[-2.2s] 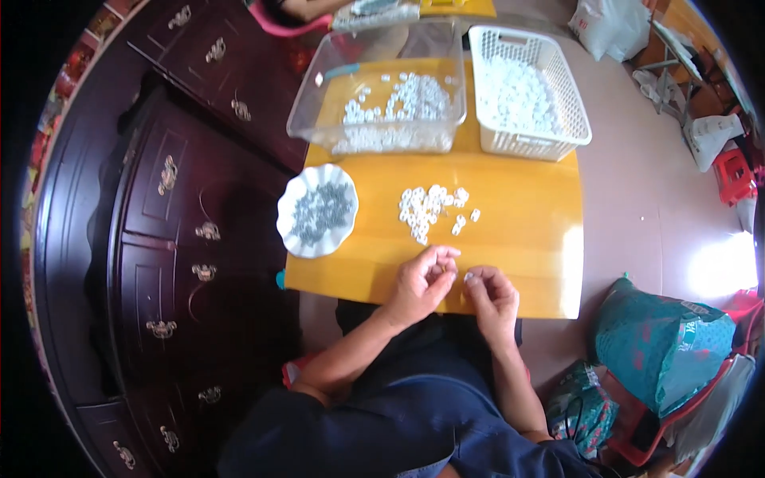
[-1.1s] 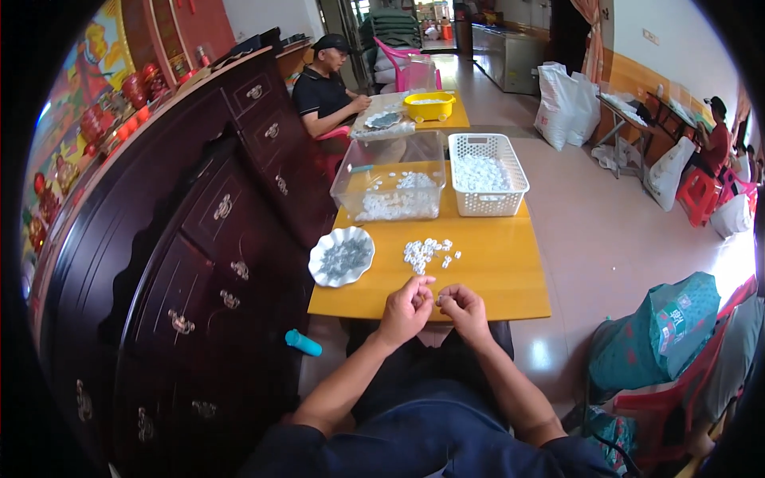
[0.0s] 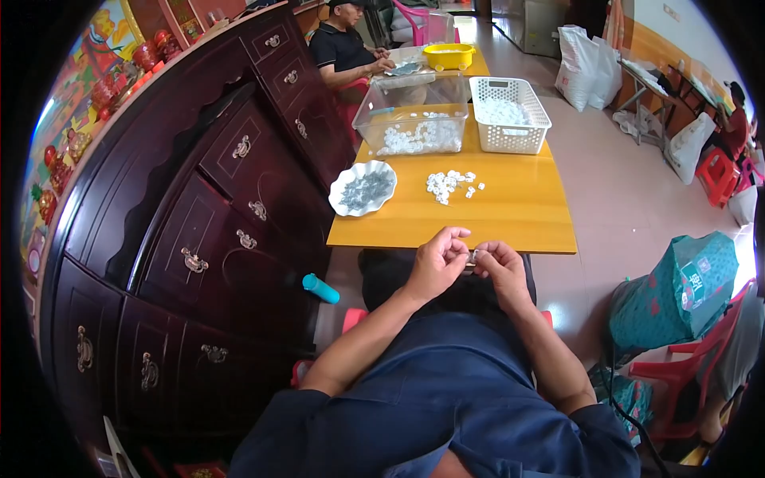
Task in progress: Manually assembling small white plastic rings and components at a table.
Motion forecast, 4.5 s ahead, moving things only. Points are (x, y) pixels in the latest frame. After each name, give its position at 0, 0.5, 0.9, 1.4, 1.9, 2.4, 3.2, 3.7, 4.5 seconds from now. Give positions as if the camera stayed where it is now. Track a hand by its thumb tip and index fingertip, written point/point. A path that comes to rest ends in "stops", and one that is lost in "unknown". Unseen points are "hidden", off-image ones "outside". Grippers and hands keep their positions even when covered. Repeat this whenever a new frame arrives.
small white plastic cap: hidden hidden hidden hidden hidden hidden (442, 185) (450, 242) (463, 243)
left hand: (466, 254)/(466, 234) (461, 247)/(459, 234) (462, 249)/(461, 234) (463, 250)/(461, 234) (451, 233)/(452, 219) (447, 187)/(441, 186) (443, 187)/(438, 184) (450, 239)/(452, 235) (461, 247)/(462, 240)

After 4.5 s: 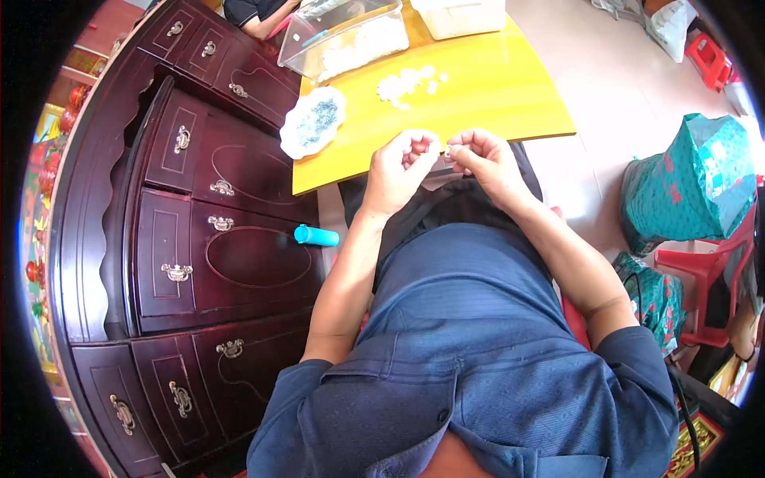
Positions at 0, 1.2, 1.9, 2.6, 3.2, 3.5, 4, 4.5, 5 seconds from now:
small white plastic ring base: (447, 151) (439, 156) (437, 162) (436, 159) (433, 156) (434, 159) (436, 165) stops
small white plastic cap: (434, 147) (434, 147) (435, 159) (434, 157) (433, 155) (432, 158) (435, 164) stops
left hand: (433, 152)/(433, 144) (452, 173)/(441, 142) (445, 165)/(441, 149) (444, 165)/(440, 149) (437, 162)/(439, 148) (433, 162)/(436, 147) (437, 169)/(439, 156) (436, 176)/(443, 163) (440, 182)/(446, 162)
right hand: (453, 149)/(450, 147) (444, 153)/(440, 159) (448, 155)/(442, 157) (447, 152)/(441, 156) (441, 153)/(437, 161) (442, 153)/(436, 163) (445, 163)/(440, 168) (441, 170)/(439, 178) (442, 168)/(438, 173)

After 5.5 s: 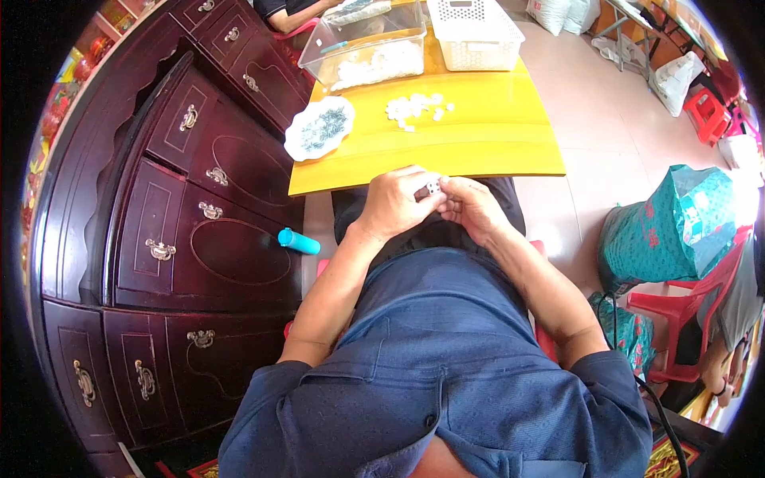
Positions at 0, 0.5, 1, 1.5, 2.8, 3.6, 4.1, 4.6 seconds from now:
small white plastic ring base: (433, 188) (433, 185) (438, 184) (442, 183) (486, 124) stops
small white plastic ring base: hidden hidden hidden hidden (399, 121) (442, 140) stops
left hand: (440, 196)/(438, 183) (440, 191)/(439, 180) (442, 187)/(440, 177) (447, 187)/(444, 180) (413, 132)/(411, 133) (438, 139)/(438, 142) (415, 118)/(416, 109) (421, 119)/(421, 118)
right hand: (445, 180)/(439, 187) (442, 180)/(438, 188) (446, 179)/(438, 186) (450, 178)/(446, 187) (488, 116)/(497, 119) (443, 142)/(444, 143) (452, 139)/(453, 142) (449, 140)/(450, 142)

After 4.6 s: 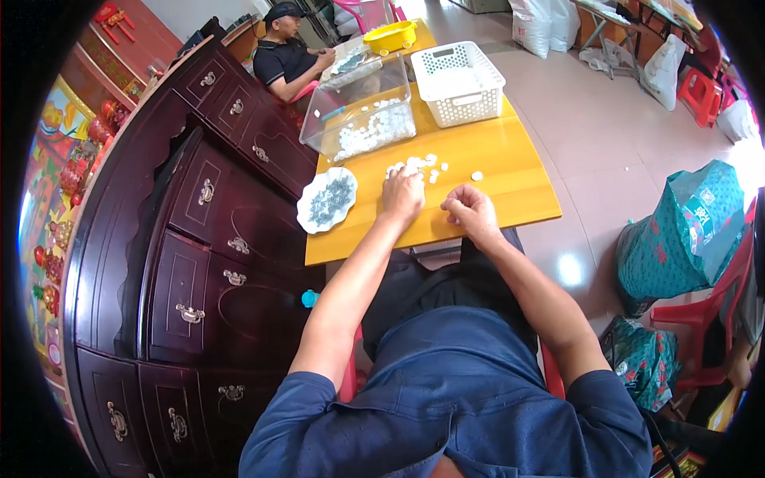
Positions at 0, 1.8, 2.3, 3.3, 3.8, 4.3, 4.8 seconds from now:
small white plastic ring base: (445, 206) (447, 209) (432, 238) (427, 244) stops
left hand: (419, 183)/(420, 181) (426, 198)/(422, 198) (415, 240)/(419, 236) (420, 243)/(415, 230) (421, 245)/(415, 230) (423, 245)/(421, 229) (418, 244)/(417, 245)
right hand: (446, 202)/(447, 203) (444, 206)/(445, 206) (433, 239)/(432, 239) (431, 244)/(429, 241) (431, 248)/(431, 250) stops

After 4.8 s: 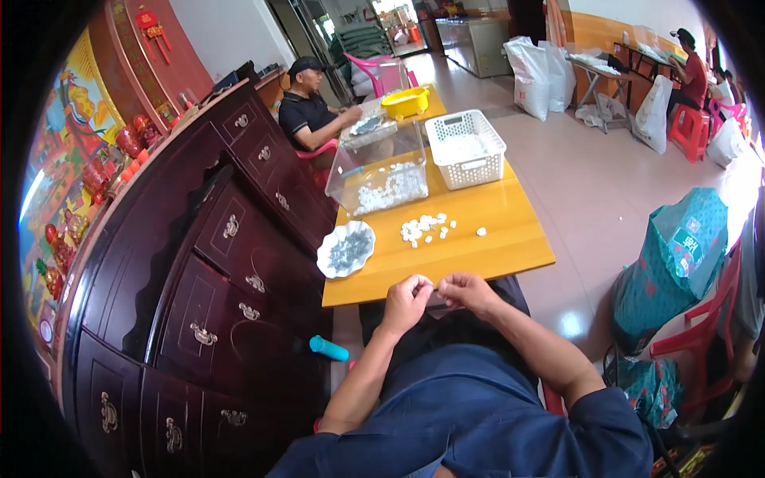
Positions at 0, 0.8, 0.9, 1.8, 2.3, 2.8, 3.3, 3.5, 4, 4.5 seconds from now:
small white plastic cap: hidden hidden hidden hidden hidden hidden (397, 242) (393, 244) (389, 249) (419, 275)
left hand: (430, 285)/(429, 286) (429, 284)/(428, 284) (430, 284)/(429, 285) (430, 285)/(428, 284) (429, 282)/(429, 279) (397, 244)/(402, 229) (399, 245)/(397, 244) (398, 244)/(395, 244) (397, 250)/(394, 249) (421, 278)/(422, 271)
right hand: (441, 285)/(440, 292) (442, 284)/(438, 282) (441, 285)/(437, 282) (441, 287)/(438, 284) (439, 284)/(437, 281) (443, 277)/(440, 275) stops

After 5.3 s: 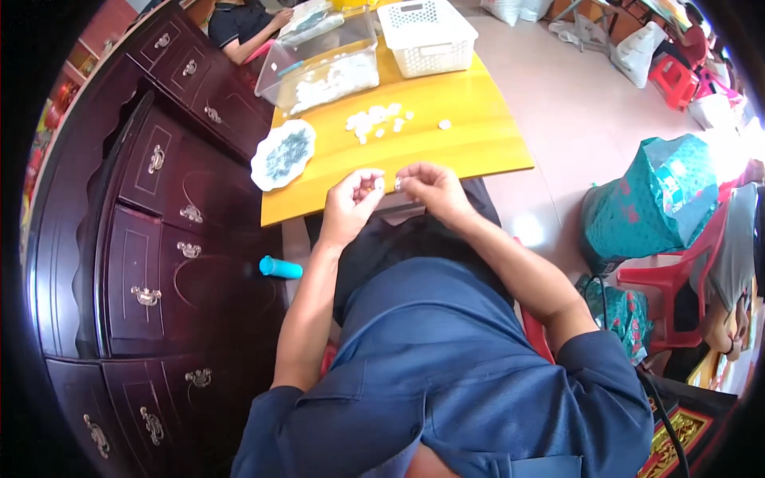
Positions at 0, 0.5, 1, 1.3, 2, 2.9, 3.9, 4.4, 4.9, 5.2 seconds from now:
small white plastic ring base: (398, 184) (404, 171) (402, 173) (393, 184) (391, 188) (390, 192) stops
small white plastic cap: (379, 183) (421, 210) (387, 187) (372, 182) (377, 183) (384, 188) (383, 193) stops
left hand: (380, 186)/(379, 177) (422, 214)/(423, 204) (391, 192)/(391, 188) (371, 183)/(372, 176) (376, 186)/(378, 176) (381, 190)/(383, 182) (393, 202)/(386, 184) (389, 199)/(386, 185) stops
right hand: (401, 181)/(397, 179) (407, 171)/(405, 170) (405, 172)/(402, 170) (398, 181)/(394, 177) (395, 188)/(391, 182) (394, 190)/(390, 185) (394, 187)/(390, 194) stops

